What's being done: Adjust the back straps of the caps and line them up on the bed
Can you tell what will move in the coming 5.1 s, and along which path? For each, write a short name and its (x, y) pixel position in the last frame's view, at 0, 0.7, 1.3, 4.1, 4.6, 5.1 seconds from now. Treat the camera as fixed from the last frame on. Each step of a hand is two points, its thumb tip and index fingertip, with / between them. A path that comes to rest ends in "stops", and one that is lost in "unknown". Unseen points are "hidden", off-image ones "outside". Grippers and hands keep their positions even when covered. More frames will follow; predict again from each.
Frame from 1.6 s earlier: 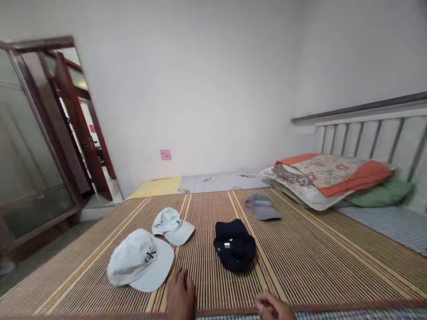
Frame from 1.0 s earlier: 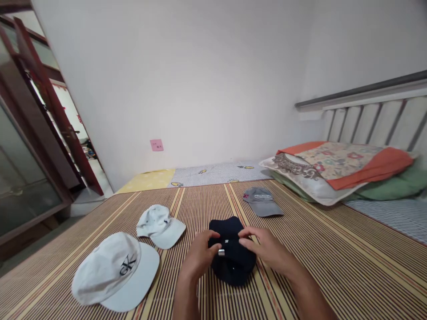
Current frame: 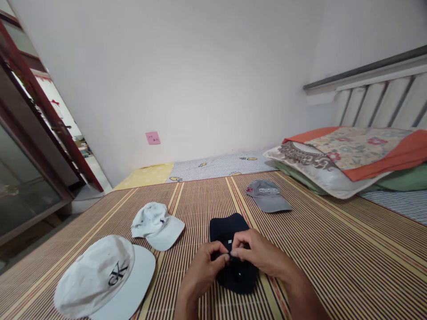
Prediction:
navy baseball cap: (234, 255) (231, 255) (233, 261) (231, 269) (229, 267) (233, 267)
left hand: (230, 255)/(228, 262) (218, 247)/(217, 260) (213, 247)/(209, 261) unknown
right hand: (235, 253)/(237, 258) (245, 261)/(245, 259) (242, 243)/(244, 245) (258, 226)/(245, 234) (254, 224)/(235, 228) (257, 220)/(233, 228)

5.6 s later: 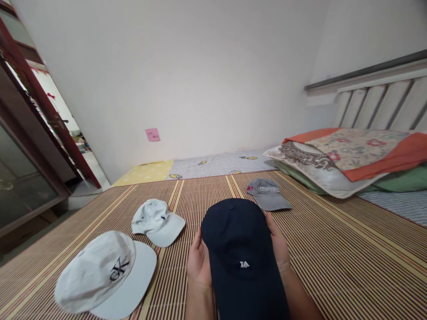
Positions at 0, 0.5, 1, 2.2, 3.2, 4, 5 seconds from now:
navy baseball cap: (242, 260) (245, 258) (240, 259) (242, 254) (231, 258) (199, 243) (216, 211)
left hand: (202, 228)/(211, 218) (204, 227)/(217, 215) (203, 228)/(213, 218) (209, 229)/(223, 223) (195, 230)/(213, 219) (168, 236)/(181, 221) (207, 230)/(204, 222)
right hand: (265, 212)/(246, 213) (267, 211)/(246, 212) (263, 218)/(243, 218) (259, 213)/(245, 211) (262, 212)/(235, 213) (233, 246)/(218, 232) (232, 232)/(228, 223)

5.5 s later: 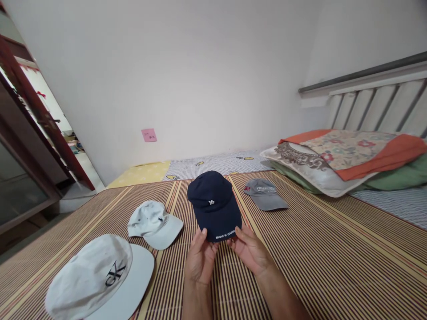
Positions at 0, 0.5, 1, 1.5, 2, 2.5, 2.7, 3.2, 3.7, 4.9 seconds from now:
navy baseball cap: (214, 205) (221, 186) (225, 194) (225, 197) (225, 197) (225, 197) (226, 197) (226, 197) (227, 198) (231, 194)
left hand: (207, 228)/(205, 220) (200, 235)/(199, 230) stops
right hand: (234, 227)/(231, 218) (239, 202)/(244, 203) (245, 203)/(242, 203) (243, 208)/(241, 209) unknown

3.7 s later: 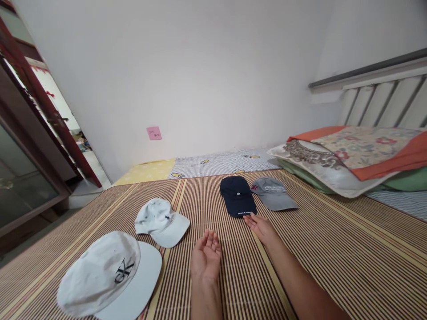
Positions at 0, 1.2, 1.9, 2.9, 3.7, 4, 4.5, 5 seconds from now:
white cap with polo logo: (161, 222) (161, 222) (161, 222) (161, 222) (168, 223) (184, 219) (260, 230) (259, 259)
left hand: (207, 235)/(207, 230) (208, 235)/(207, 230) (211, 236)/(208, 233) (188, 244)/(183, 239) (183, 237)/(179, 233) (204, 233)/(196, 221) (258, 267)/(257, 244) (230, 247)/(230, 222)
right hand: (250, 209)/(248, 209) (247, 211)/(245, 212) (246, 226)/(248, 233) (223, 252)/(229, 261) (223, 250)/(229, 260) (233, 233)/(230, 245) (275, 219)/(257, 218) (275, 235)/(265, 228)

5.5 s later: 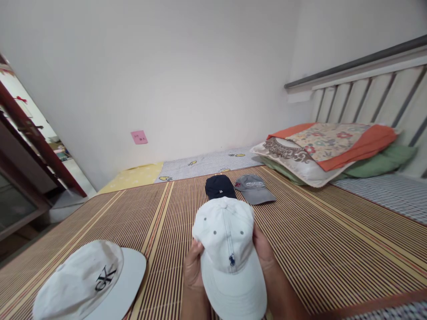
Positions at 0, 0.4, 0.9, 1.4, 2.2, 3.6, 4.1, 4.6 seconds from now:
white cap with polo logo: (228, 253) (222, 257) (214, 240) (219, 249) (218, 253) (222, 251) stops
left hand: (201, 242)/(202, 226) (193, 242)/(190, 224) (192, 238)/(186, 222) (199, 246)/(199, 245) (207, 260)/(206, 249) (211, 251)/(211, 258) (212, 250)/(214, 253) (216, 251)/(221, 252)
right hand: (245, 217)/(233, 217) (244, 214)/(238, 213) (245, 218)/(244, 216) (242, 240)/(243, 243) (225, 254)/(224, 251) (230, 230)/(228, 234) (221, 247)/(224, 250) (219, 244)/(221, 249)

